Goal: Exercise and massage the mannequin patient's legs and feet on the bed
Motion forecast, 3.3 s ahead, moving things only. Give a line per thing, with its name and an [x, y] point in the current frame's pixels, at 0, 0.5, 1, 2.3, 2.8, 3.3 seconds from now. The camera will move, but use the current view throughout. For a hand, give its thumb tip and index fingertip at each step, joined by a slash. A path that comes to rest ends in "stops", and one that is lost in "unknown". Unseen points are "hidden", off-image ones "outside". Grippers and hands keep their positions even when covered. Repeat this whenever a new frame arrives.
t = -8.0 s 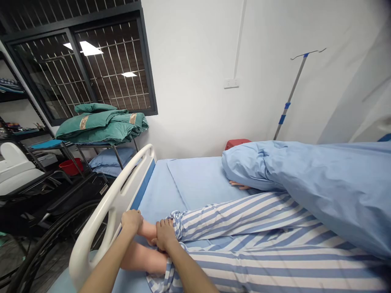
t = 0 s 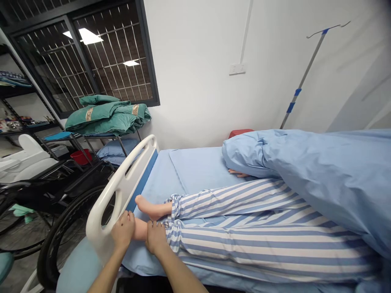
right hand: [147, 241]/[149, 225] [146, 241]/[149, 223] [147, 241]/[150, 223] [144, 238]/[146, 221] [153, 219]/[154, 206] [153, 218]/[155, 206]

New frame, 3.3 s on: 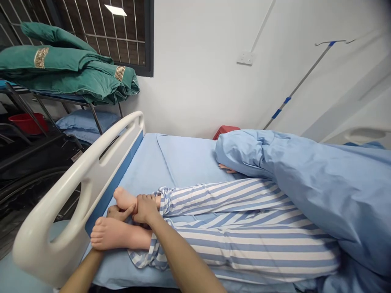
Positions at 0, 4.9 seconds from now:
left hand: [102, 228]/[99, 220] [118, 228]/[116, 228]

